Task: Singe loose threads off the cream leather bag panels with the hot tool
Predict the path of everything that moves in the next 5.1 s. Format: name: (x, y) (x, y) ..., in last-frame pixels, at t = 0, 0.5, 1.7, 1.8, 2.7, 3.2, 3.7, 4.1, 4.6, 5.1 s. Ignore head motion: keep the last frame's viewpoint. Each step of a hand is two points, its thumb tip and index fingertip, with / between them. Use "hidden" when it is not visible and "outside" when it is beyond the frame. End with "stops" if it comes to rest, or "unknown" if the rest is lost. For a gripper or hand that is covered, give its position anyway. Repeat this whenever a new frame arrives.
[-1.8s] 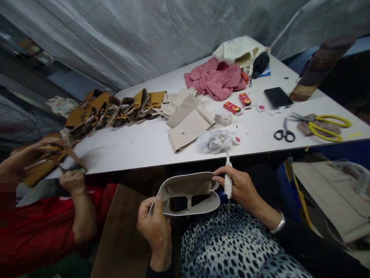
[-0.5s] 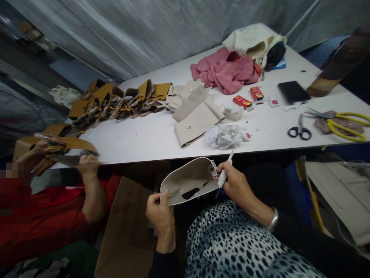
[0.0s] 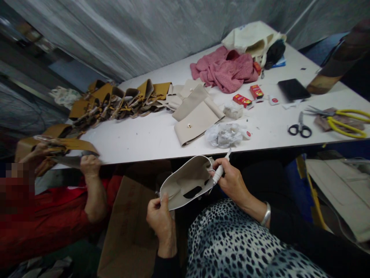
cream leather bag panel: (187, 183) (188, 186) (186, 198) (183, 198) (219, 187) (220, 190) (220, 194) (221, 196) (219, 195) (218, 190)
white pen-shaped hot tool: (220, 170) (221, 176) (211, 166) (219, 166) (254, 134) (235, 134) (248, 141) (244, 146) (246, 155) (257, 132)
left hand: (165, 193)/(164, 199) (161, 197)/(164, 205) (196, 165)/(195, 167) (186, 160)/(184, 161) (220, 160)/(219, 164) (224, 162)/(222, 164) (225, 164)/(223, 165) (226, 166)/(225, 166) (227, 170)/(226, 171) (216, 160)/(213, 162)
right hand: (212, 171)/(213, 169) (210, 172)/(211, 169) (200, 161)/(202, 160) (208, 157)/(207, 153) (239, 131)/(237, 133) (225, 132)/(229, 136) (235, 143)/(231, 150) (232, 149)/(231, 158) (229, 156)/(230, 164) (241, 130)/(239, 134)

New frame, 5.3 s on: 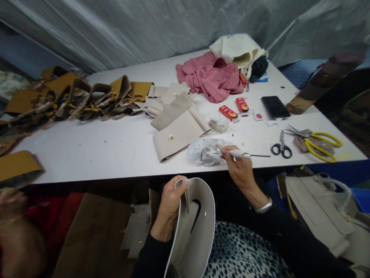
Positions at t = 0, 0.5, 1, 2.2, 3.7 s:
cream leather bag panel: (193, 228) (192, 232) (194, 235) (194, 238) (195, 255)
white pen-shaped hot tool: (239, 154) (222, 143) (220, 167) (215, 184) (214, 203)
left hand: (190, 181)/(187, 183) (189, 184)/(185, 184) (191, 186)/(188, 186) (190, 188)/(188, 187) (204, 202)/(201, 199)
right hand: (224, 152)/(221, 153) (211, 147)/(215, 150) (205, 170)/(202, 176) (199, 187)/(197, 189) (195, 208)/(204, 200)

